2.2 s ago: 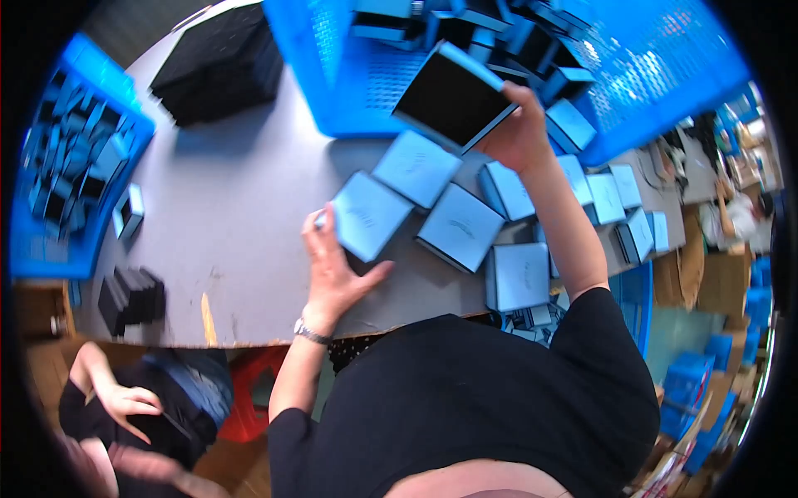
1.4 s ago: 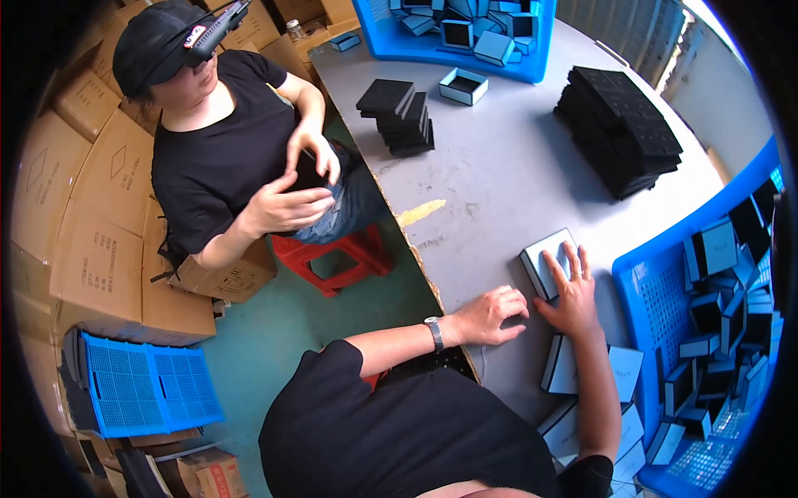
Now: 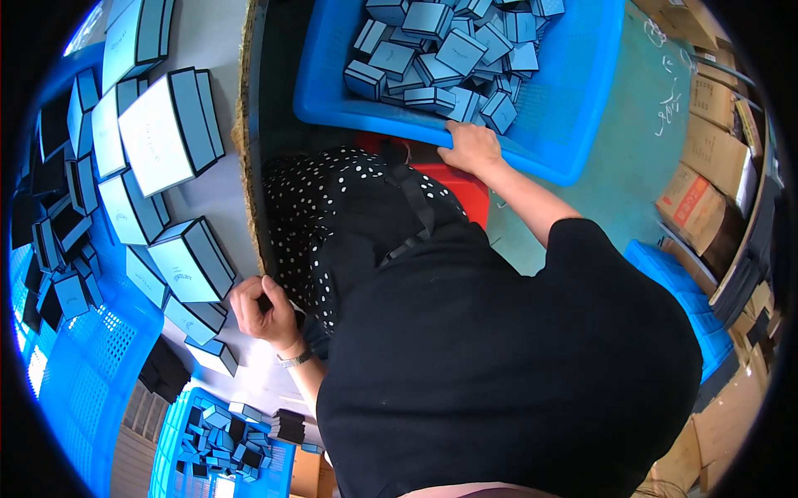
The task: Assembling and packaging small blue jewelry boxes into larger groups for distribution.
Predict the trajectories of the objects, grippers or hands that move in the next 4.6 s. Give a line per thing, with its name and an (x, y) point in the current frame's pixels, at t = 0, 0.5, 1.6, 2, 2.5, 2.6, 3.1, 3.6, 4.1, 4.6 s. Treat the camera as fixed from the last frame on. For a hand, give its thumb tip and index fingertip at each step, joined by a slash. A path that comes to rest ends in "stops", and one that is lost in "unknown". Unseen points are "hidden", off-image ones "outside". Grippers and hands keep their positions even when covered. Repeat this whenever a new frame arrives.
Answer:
blue jewelry box lid: (212, 355) (212, 355) (212, 355) (212, 355) (212, 355) (212, 355) (212, 355) (212, 355) (212, 355) (195, 304)
closed blue jewelry box: (196, 317) (196, 317) (196, 317) (196, 317) (188, 256) (187, 223) hidden hidden hidden hidden
closed blue jewelry box: (146, 276) (146, 276) (146, 276) (146, 276) (138, 205) (131, 165) hidden hidden hidden hidden
closed blue jewelry box: (192, 259) (192, 259) (216, 234) hidden hidden hidden hidden hidden hidden hidden
closed blue jewelry box: (133, 207) (133, 207) (133, 207) (133, 207) (133, 207) (192, 122) hidden hidden hidden hidden
closed blue jewelry box: (135, 37) (135, 37) (135, 37) (135, 37) outside outside hidden hidden hidden hidden
large blue plastic crate: (455, 68) (444, 23) outside stops
blue jewelry box lid: (81, 113) (81, 113) (81, 113) (81, 113) (81, 113) (81, 113) (81, 113) (81, 113) (72, 168) (107, 143)
left hand: (264, 273)/(266, 286) (285, 257)/(280, 275) (256, 229)/(181, 227) (235, 228)/(163, 214) (227, 241)/(157, 235) (241, 205)/(155, 190) (342, 100)/(302, 54) (205, 260)/(185, 259) (206, 308)/(190, 329) (207, 288)/(190, 308)
right hand: (443, 148)/(452, 133) (417, 121)/(423, 103) (231, 144)/(155, 126) unknown

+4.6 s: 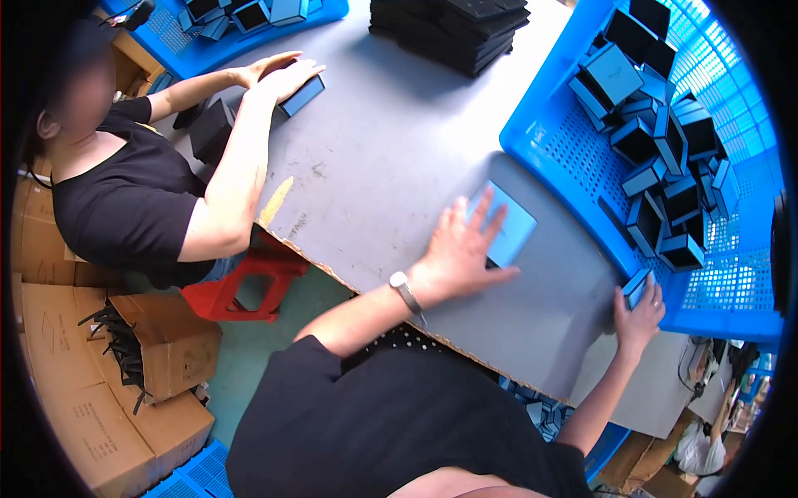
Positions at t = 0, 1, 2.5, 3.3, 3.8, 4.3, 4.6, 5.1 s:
blue jewelry box lid: (501, 224) (514, 283) (625, 361) hidden hidden hidden hidden hidden
blue jewelry box lid: (637, 288) (635, 391) stops
blue box base with black insert: (302, 95) (388, 127) (618, 371) hidden hidden hidden hidden hidden
blue box base with black insert: hidden hidden (287, 91) (287, 91) (287, 91) (370, 121) (462, 223) (471, 246)
left hand: (508, 267)/(500, 208) (377, 157)/(354, 90) (416, 252)/(398, 201) (429, 232)/(426, 196) (424, 222)/(422, 189) (376, 162)/(376, 132) (428, 252)/(457, 217) (440, 265)/(458, 176)
right hand: (620, 294)/(650, 276) (513, 317)/(515, 267) (614, 354)/(644, 335) (487, 268)/(481, 244) (488, 268)/(482, 244) (491, 270)/(486, 250) (486, 264)/(483, 245) (470, 334)/(454, 304)

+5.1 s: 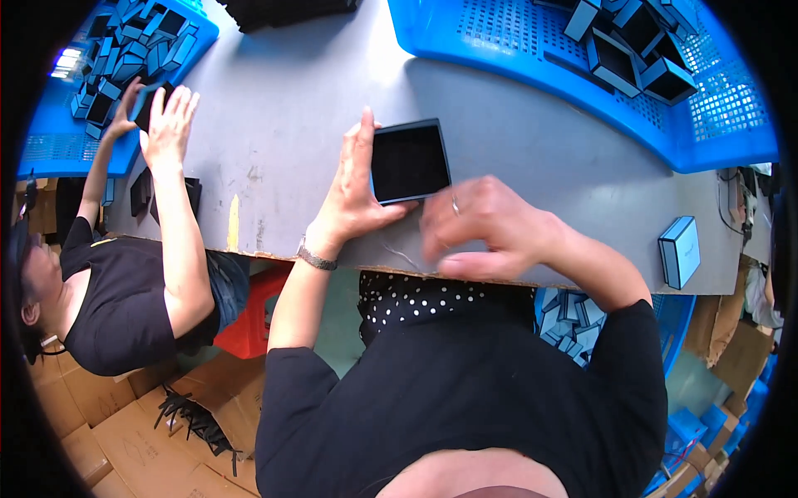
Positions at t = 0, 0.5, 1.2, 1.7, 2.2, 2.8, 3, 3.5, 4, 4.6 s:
blue box base with black insert: (409, 162) (426, 158) (424, 161) (425, 175) (419, 189) (619, 222) hidden hidden hidden hidden
blue jewelry box lid: hidden hidden (589, 79) (525, 130) (421, 178) (626, 219) (674, 291) hidden hidden hidden
blue box base with black insert: hidden (264, 78) (264, 78) (264, 78) (264, 78) (266, 77) (343, 91) (421, 173) (432, 183) (429, 195)
blue jewelry box lid: hidden hidden hidden hidden hidden hidden hidden (560, 62) (527, 130) (425, 188)
left hand: (406, 199)/(365, 102) (422, 201)/(371, 102) (417, 204)/(372, 106) (421, 218)/(372, 122) (425, 224)/(366, 128) (277, 99)/(252, 63) (340, 131)/(332, 71) (416, 219)/(388, 133) (423, 227)/(374, 130) (421, 238)/(370, 133)
right hand: (458, 257)/(430, 231) (422, 215)/(420, 186) (642, 91)/(629, 70) (526, 180)/(530, 102) (461, 218)/(396, 170) (607, 261)/(629, 206) (638, 200)/(655, 179) (600, 59)/(584, 52) (524, 178)/(512, 105) (457, 232)/(404, 183)

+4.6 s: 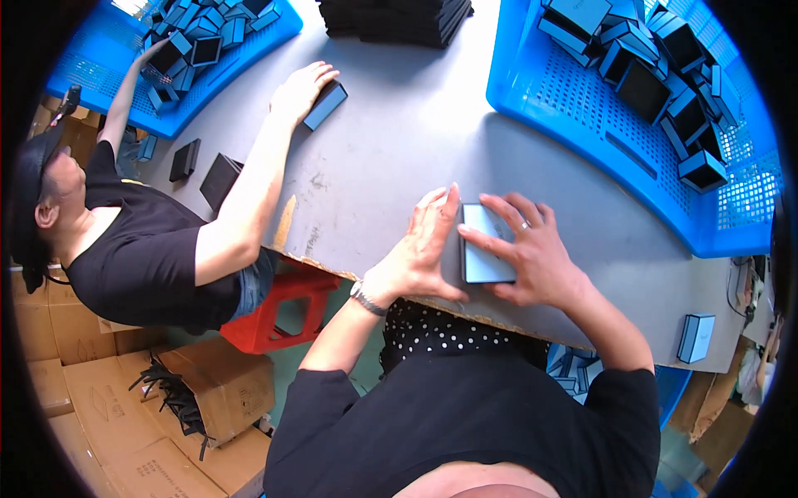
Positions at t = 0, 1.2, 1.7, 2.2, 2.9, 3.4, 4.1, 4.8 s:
blue box base with black insert: (484, 248) hidden (673, 295) (673, 295) hidden hidden hidden hidden
blue jewelry box lid: (489, 243) hidden (676, 360) stops
blue box base with black insert: (323, 105) (323, 123) (419, 229) (514, 284) (678, 318) hidden hidden hidden
blue jewelry box lid: (642, 91) (641, 131) (587, 222) (489, 252) (681, 317) hidden hidden hidden
blue box base with black insert: hidden hidden hidden hidden hidden (318, 100) (453, 164) (526, 210)
blue jewelry box lid: hidden hidden (636, 95) (636, 95) (636, 95) (624, 103) (549, 170) (532, 208)
left hand: (464, 283)/(444, 180) (353, 145)/(335, 109) (399, 249)/(397, 164) (453, 281)/(444, 177) (440, 251)/(438, 190) (446, 243)/(436, 195) (439, 196)/(427, 105) (367, 171)/(343, 133)
right hand: (498, 284)/(464, 232) (657, 134)/(654, 115) (578, 239)/(594, 189) (497, 289)/(454, 256) (657, 320)/(681, 297) (647, 105)/(648, 86) (545, 220)/(552, 147) (535, 244)/(529, 185)

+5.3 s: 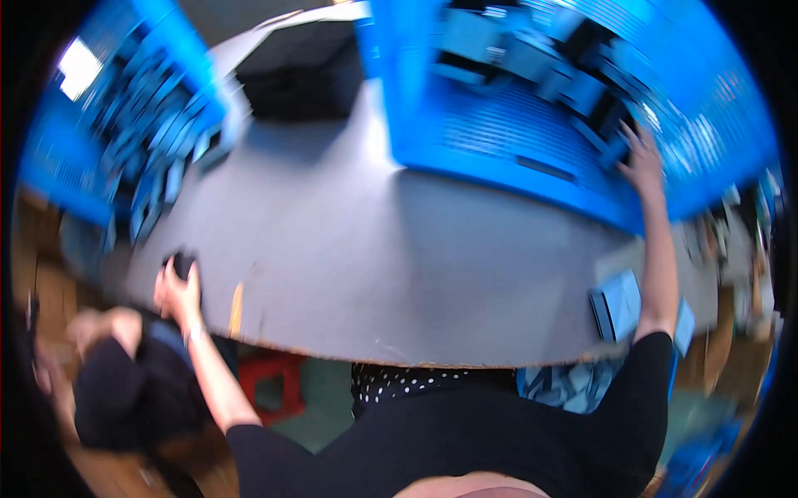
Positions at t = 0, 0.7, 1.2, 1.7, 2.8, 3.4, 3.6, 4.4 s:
blue jewelry box lid: (615, 147) (488, 247) (475, 253) (471, 257) (469, 260) (477, 213) (477, 213) (413, 278)
blue box base with black insert: hidden hidden hidden (204, 220) (255, 204) (403, 266) (404, 269) (411, 275)
left hand: (189, 265)/(168, 256) (404, 245)/(398, 218) (401, 244)/(395, 219) (393, 240)/(387, 214) (277, 223)/(223, 191) (397, 297)/(372, 212) (397, 297)/(371, 213) (405, 306)/(369, 214)
right hand: (624, 163)/(626, 129) (502, 288)/(495, 248) (484, 285)/(489, 248) (481, 290)/(485, 252) (481, 294)/(483, 254) (426, 268)/(414, 230) (423, 280)/(406, 240) (436, 304)/(393, 267)

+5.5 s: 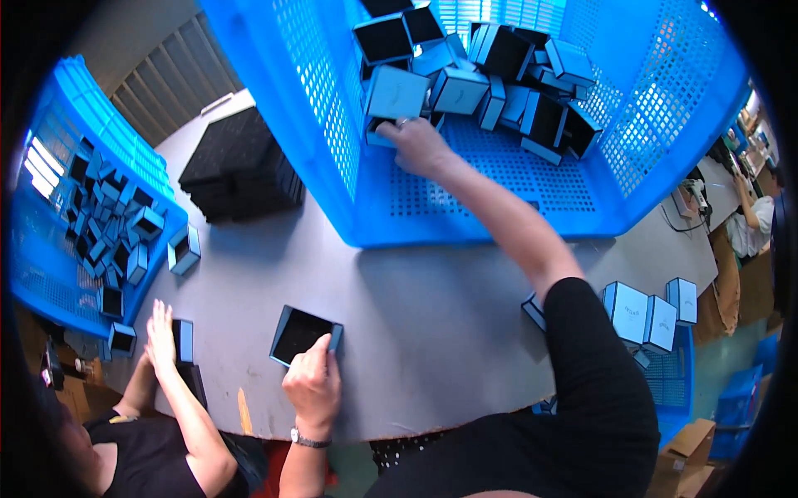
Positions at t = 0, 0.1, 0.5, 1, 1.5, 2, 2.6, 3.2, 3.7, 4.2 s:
blue box base with black insert: (305, 337) (322, 344) (331, 355) (387, 376) (531, 316) hidden hidden hidden hidden hidden
blue jewelry box lid: (389, 132) (414, 148) (458, 313) (380, 396) (518, 341) stops
blue box base with black insert: (182, 340) (182, 340) (182, 340) (182, 340) (182, 340) (374, 363) (381, 357) (525, 297) hidden hidden
blue jewelry box lid: (397, 95) (414, 98) (468, 219) (468, 219) (468, 219) (383, 319) (381, 356) (518, 293) stops
blue jewelry box lid: hidden hidden hidden hidden hidden hidden hidden (394, 114) (352, 274) (359, 416)
blue jewelry box lid: hidden hidden hidden hidden hidden hidden hidden (418, 128) (425, 257) (400, 303)
left hand: (325, 353)/(326, 335) (347, 361)/(346, 343) (356, 376)/(332, 342) (401, 396)/(330, 333) (318, 339)/(261, 307) (384, 380)/(316, 307) (393, 390)/(329, 317) (303, 371)/(278, 351) (305, 365)/(285, 350) (342, 397)/(314, 365)
right hand: (404, 155)/(387, 132) (426, 166)/(414, 133) (478, 319)/(467, 265) (427, 387)/(362, 367) (526, 310)/(499, 266) (416, 331)/(361, 292) (408, 373)/(355, 357) (437, 162)/(437, 130) (450, 239)/(457, 228) (408, 297)/(405, 242)

